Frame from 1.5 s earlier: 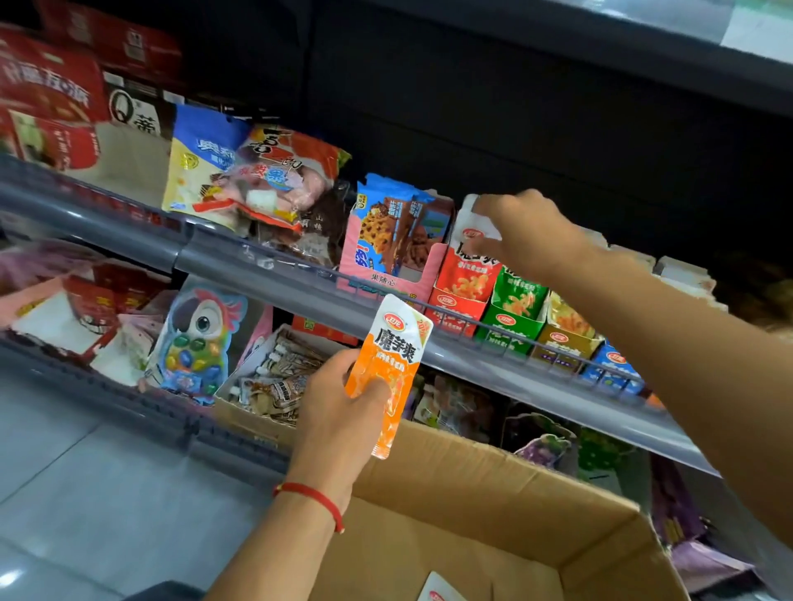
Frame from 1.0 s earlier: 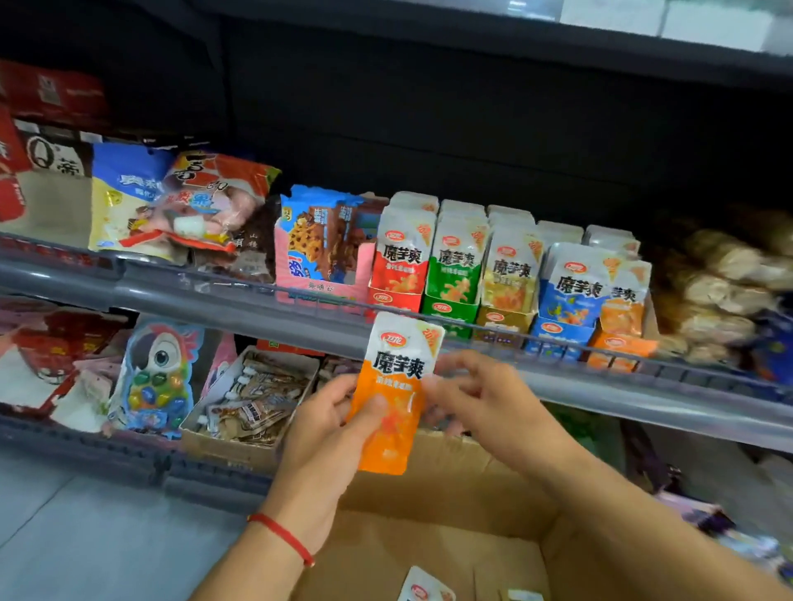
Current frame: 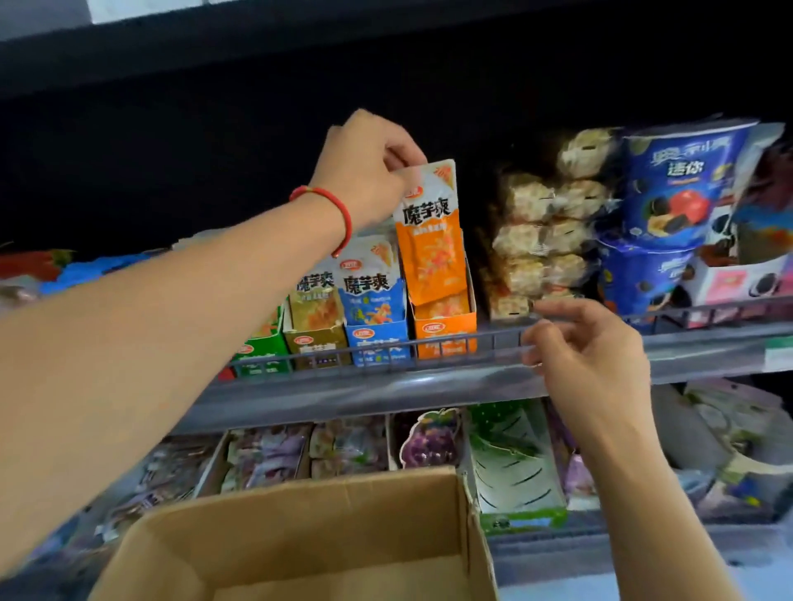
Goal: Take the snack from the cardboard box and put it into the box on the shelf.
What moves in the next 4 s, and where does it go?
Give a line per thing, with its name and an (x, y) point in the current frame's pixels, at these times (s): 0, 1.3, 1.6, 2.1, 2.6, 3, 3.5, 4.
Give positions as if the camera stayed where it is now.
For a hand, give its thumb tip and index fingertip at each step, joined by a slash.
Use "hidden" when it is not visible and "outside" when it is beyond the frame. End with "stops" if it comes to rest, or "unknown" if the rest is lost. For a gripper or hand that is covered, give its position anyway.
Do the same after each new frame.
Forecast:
orange konjac snack packet: (431, 233) (437, 275) stops
red konjac snack packet: outside outside outside outside (335, 527) (336, 443) (139, 289) (162, 314)
green konjac snack packet: hidden outside outside outside (253, 519) (165, 532) (156, 517) (151, 498)
left hand: (418, 177)/(427, 169) outside outside/(260, 562) outside/(290, 543) (217, 545)/(223, 502) (131, 489)/(137, 493) (114, 486)/(123, 503) (93, 478)/(103, 475)
right hand: (546, 323)/(539, 310) outside outside outside/(327, 579) (350, 511)/(343, 494) (336, 402)/(354, 396) (113, 255)/(126, 245) (138, 298)/(143, 274)

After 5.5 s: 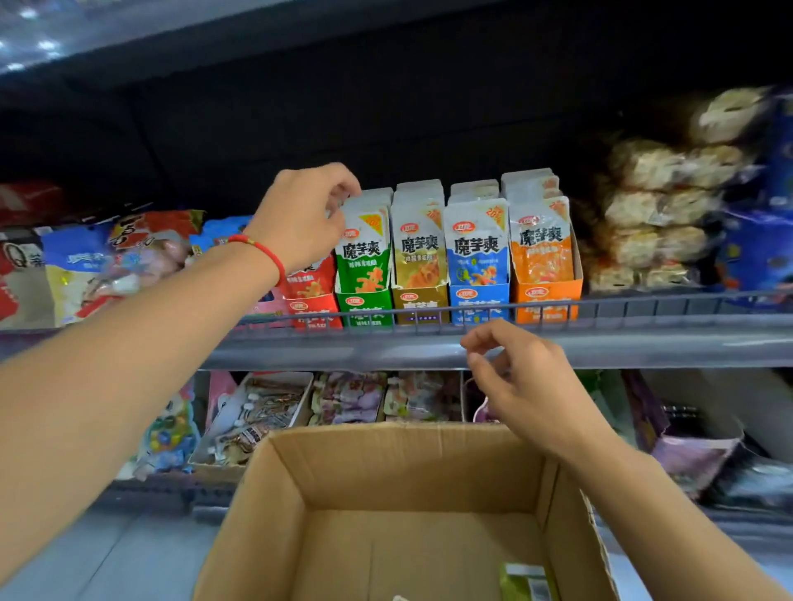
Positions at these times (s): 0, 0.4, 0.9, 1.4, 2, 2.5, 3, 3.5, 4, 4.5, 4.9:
gold konjac snack packet: (525, 584) (525, 584) outside (454, 533) (377, 476) (407, 351) (414, 222) (417, 247) stops
green konjac snack packet: hidden hidden hidden hidden (333, 472) (316, 440) (317, 425) (312, 407) (326, 224) (362, 254) (361, 250)
left hand: (335, 211)/(356, 195) (467, 581)/(482, 548) outside/(522, 576) (420, 481)/(426, 473) (328, 422)/(323, 425) (291, 397)/(292, 405) (292, 388)/(294, 392) (277, 379)/(291, 377) (295, 178)/(311, 180) (349, 216)/(358, 221) (326, 336)/(348, 330)
right hand: (472, 355)/(464, 346) (515, 374)/(504, 367) (531, 364)/(518, 359) (487, 408)/(479, 405) (398, 575)/(364, 466) (422, 338)/(424, 340) (412, 201)/(424, 178) (407, 281)/(401, 263) (449, 412)/(435, 402) (453, 410)/(441, 403) (477, 455)/(468, 449)

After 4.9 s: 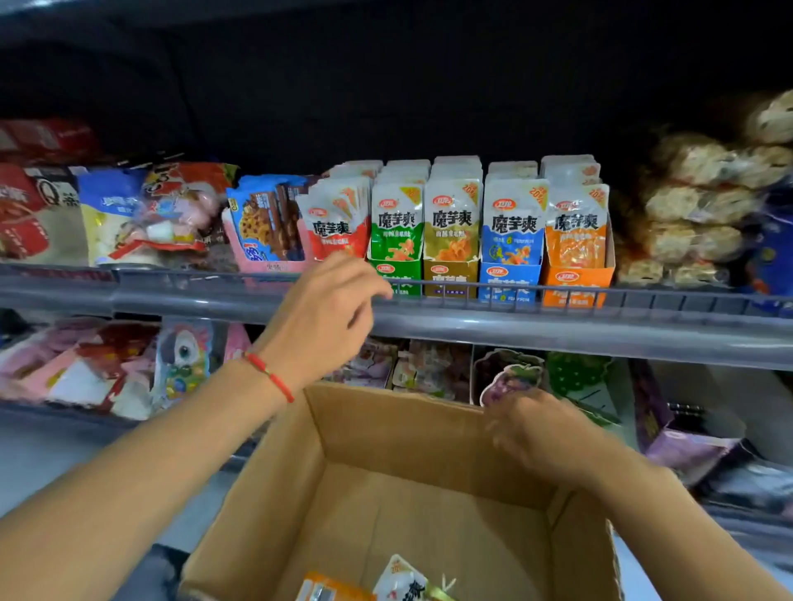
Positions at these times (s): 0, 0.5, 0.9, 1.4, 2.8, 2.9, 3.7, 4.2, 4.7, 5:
orange konjac snack packet: (335, 590) (335, 590) (335, 590) (358, 581) (431, 425) (421, 444) (480, 400) (507, 379) (546, 367) (603, 251)
gold konjac snack packet: (409, 584) (409, 584) (409, 584) outside (416, 441) (401, 445) (415, 277) (459, 222) (485, 236) (485, 236)
left hand: (360, 298)/(381, 295) (347, 490)/(367, 474) (357, 513)/(380, 485) (363, 526)/(385, 487) (408, 448)/(428, 417) (405, 439)/(421, 406) (398, 250)/(394, 219) (440, 209)/(441, 185) (549, 323)/(570, 296) (585, 203)/(597, 195)
right hand: (491, 426)/(481, 420) (473, 439)/(457, 422) outside/(393, 559) (397, 581)/(389, 557) (418, 431)/(422, 395) (433, 430)/(427, 402) (506, 356)/(505, 352) (536, 335)/(534, 332) (558, 320)/(577, 307) (656, 290)/(661, 280)

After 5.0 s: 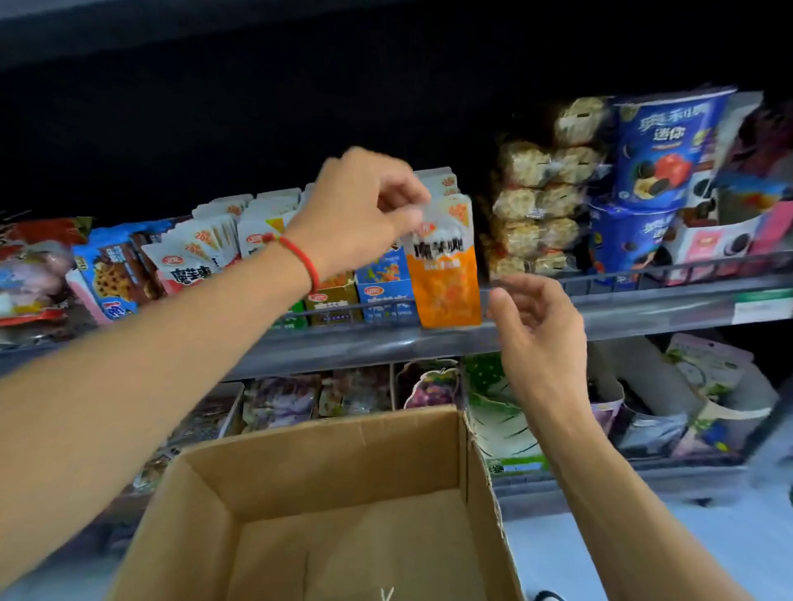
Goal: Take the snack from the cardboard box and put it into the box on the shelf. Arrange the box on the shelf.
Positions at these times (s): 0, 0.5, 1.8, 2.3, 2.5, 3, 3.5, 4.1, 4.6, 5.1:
orange konjac snack packet: (444, 260) (447, 232) (452, 238) (448, 242) (447, 239) (442, 230) (446, 231) (442, 225) (436, 246) (437, 236)
bunch of blue konjac snack packets: (384, 264) (384, 264) (384, 264) (384, 264) (384, 264) (384, 264) (384, 264) (384, 264) (382, 245) (377, 238)
left hand: (420, 218)/(429, 209) (431, 203)/(437, 196) (457, 275)/(471, 184) (430, 242)/(468, 175) (423, 254)/(468, 163) (426, 241)/(458, 159) (451, 239)/(474, 177) (426, 210)/(411, 167) (412, 217)/(407, 220) (407, 161)/(382, 192)
right hand: (496, 289)/(502, 278) (500, 294)/(500, 280) (472, 302)/(461, 265) (470, 299)/(461, 269) (469, 298)/(461, 269) (466, 296)/(458, 269) (465, 294)/(457, 267) (465, 289)/(463, 248) (428, 212)/(460, 165) (434, 214)/(452, 157)

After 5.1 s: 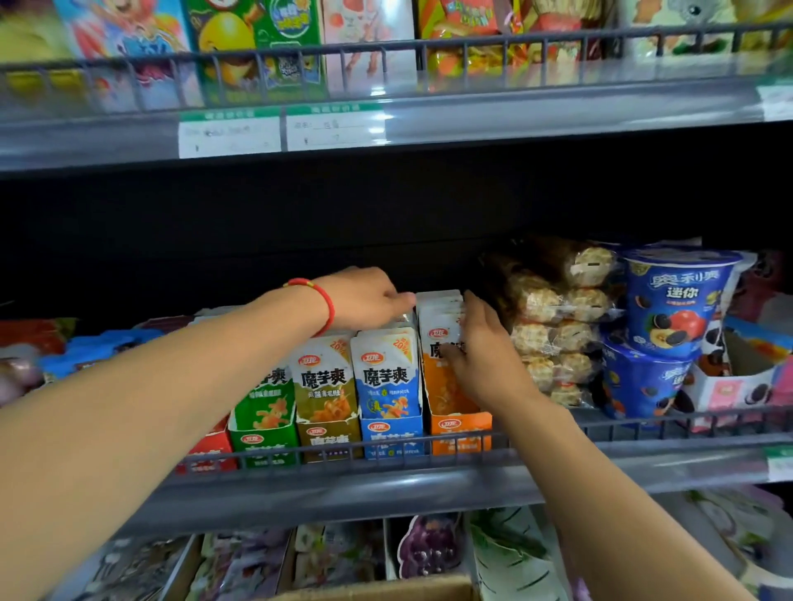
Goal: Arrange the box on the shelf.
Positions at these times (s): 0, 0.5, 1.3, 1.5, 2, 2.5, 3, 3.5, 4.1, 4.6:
bunch of blue konjac snack packets: (387, 374) (378, 374) (387, 367) (390, 368) (396, 384) (401, 383) (399, 362) (397, 363) (393, 354) (393, 358)
left hand: (421, 295)/(392, 319) (383, 387)/(385, 333) (396, 404)/(398, 311) (395, 403)/(397, 307) (397, 424)/(421, 327) (394, 411)/(432, 328) (391, 397)/(411, 293) (390, 395)/(407, 299) (387, 387)/(395, 292) (401, 388)/(398, 288)
right hand: (445, 344)/(463, 288) (403, 376)/(397, 309) (464, 383)/(458, 351) (448, 418)/(450, 376) (444, 430)/(446, 419) (444, 428)/(445, 418) (446, 429)/(445, 415) (392, 448)/(397, 418) (396, 442)/(395, 425) (399, 438)/(391, 406)

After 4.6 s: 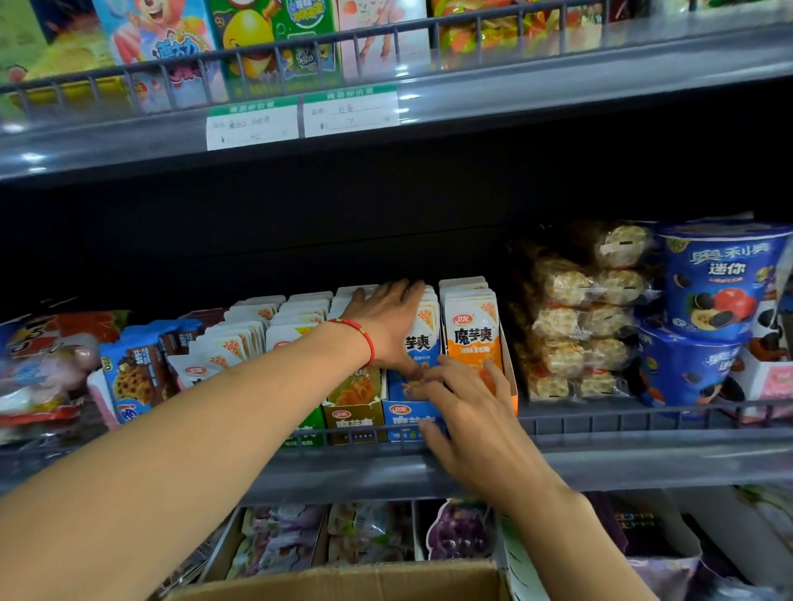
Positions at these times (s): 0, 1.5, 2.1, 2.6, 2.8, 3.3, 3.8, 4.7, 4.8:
gold konjac snack packet: (357, 384) (351, 357) stops
left hand: (425, 374)/(422, 276) (370, 336)/(348, 284) (403, 349)/(379, 305) (395, 342)/(380, 295) (383, 330)/(363, 284) (362, 392)/(355, 314) (354, 375)/(352, 316) (358, 388)/(361, 294) (354, 387)/(363, 290)
right hand: (423, 422)/(414, 391) (427, 364)/(431, 319) (417, 334)/(431, 286) (421, 329)/(426, 281) (424, 338)/(420, 288) (366, 435)/(355, 405) (375, 438)/(356, 412) (379, 450)/(350, 411) (380, 453)/(351, 410)

